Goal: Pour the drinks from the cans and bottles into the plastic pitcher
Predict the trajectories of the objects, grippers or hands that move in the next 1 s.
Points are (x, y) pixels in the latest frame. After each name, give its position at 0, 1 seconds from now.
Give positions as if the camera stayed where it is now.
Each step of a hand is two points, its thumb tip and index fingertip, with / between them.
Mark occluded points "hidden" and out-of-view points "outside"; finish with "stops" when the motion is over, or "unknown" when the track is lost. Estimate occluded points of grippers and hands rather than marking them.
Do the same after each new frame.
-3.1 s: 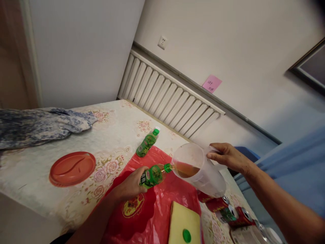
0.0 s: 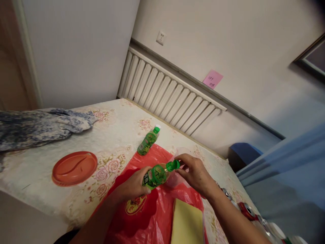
right hand: (177, 169)/(173, 164) (174, 172)/(170, 157)

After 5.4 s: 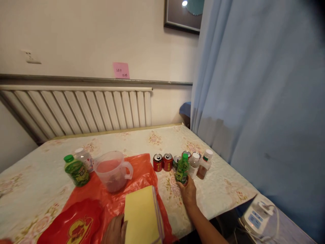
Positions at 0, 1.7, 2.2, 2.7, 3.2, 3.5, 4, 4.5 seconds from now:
green tea bottle: (77, 171) (77, 171) (72, 175) (65, 179) (80, 211) (93, 233) (103, 243) (114, 241)
green bottle cap: (69, 159) (69, 159) (62, 162) (54, 166) (65, 193) (82, 208) (98, 214) (112, 222)

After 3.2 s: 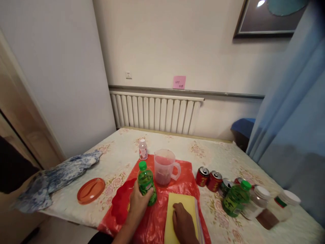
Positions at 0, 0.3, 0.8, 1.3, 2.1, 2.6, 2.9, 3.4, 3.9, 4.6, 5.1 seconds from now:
translucent plastic pitcher: (113, 173) (113, 173) (113, 173) (113, 173) (113, 173) (113, 173) (113, 173) (162, 170) (164, 166) (190, 211) (193, 221)
green tea bottle: (146, 183) (153, 204) (159, 217) (166, 222) (166, 224) (162, 224) (159, 225) (155, 227) (152, 229) (161, 227) (165, 227)
green bottle cap: (143, 165) (151, 181) (160, 192) (174, 205) (186, 203) (184, 216) stops
left hand: (151, 187)/(144, 178) (158, 210)/(149, 195) (162, 229)/(156, 207) (165, 241)/(164, 213) (166, 242)/(165, 215) outside/(162, 215) (162, 243)/(159, 216) outside/(157, 218) outside/(154, 218) outside/(158, 217) outside/(161, 216)
right hand: (177, 211)/(173, 209) (177, 213)/(173, 211) (178, 208)/(175, 207) (174, 210)/(174, 197) (185, 203)/(183, 195) (182, 210)/(183, 218) (185, 203)/(185, 200) (175, 166)/(175, 171) (179, 156)/(182, 165) (208, 178)/(218, 187) (205, 190)/(219, 197)

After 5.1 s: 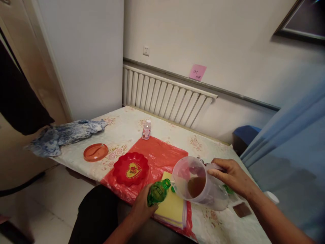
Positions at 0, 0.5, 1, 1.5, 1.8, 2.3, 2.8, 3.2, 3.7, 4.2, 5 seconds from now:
right hand: (206, 169)/(216, 177) (205, 168)/(215, 176) (202, 168)/(210, 174) (200, 169)/(211, 175) (198, 169)/(212, 174) (198, 169)/(212, 173) (197, 169)/(211, 173) (197, 169)/(210, 173) stops

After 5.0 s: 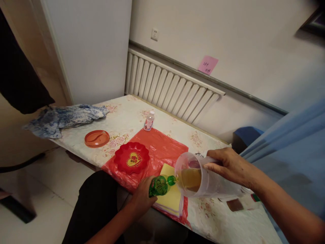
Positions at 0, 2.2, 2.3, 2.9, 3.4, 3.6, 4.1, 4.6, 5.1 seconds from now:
translucent plastic pitcher: (202, 177) (164, 147) stops
green tea bottle: (159, 186) (155, 182) (155, 183) (160, 187) (164, 189) (164, 190) (165, 193) (169, 192) (192, 186)
green bottle cap: hidden (174, 179) (174, 179) (176, 179) (186, 180) (186, 182) (185, 185) (192, 184) (202, 178)
left hand: (152, 198)/(157, 177) (155, 196)/(156, 175) (152, 197)/(154, 175) (153, 200)/(156, 178) (155, 202)/(159, 180) (155, 202)/(159, 180) (156, 203)/(161, 182) (159, 203)/(164, 182) (177, 198)/(180, 178)
right hand: (203, 164)/(215, 169) (181, 144)/(177, 150) unknown

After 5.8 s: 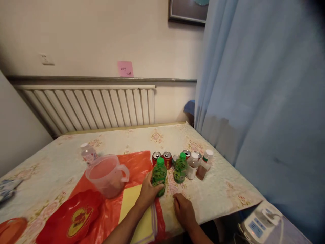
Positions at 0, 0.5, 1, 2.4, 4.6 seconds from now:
green tea bottle: (159, 177) (168, 166) (169, 164) (166, 172) (166, 172)
green bottle cap: (160, 161) (168, 154) (170, 154) (169, 158) (169, 158)
small clear bottle with pink label and white cap: (89, 155) (89, 155) (89, 155) (89, 155) (60, 195)
left hand: (162, 185)/(159, 171) (169, 172)/(167, 161) (171, 172)/(168, 161) (77, 198)/(76, 196) (56, 194)/(55, 189)

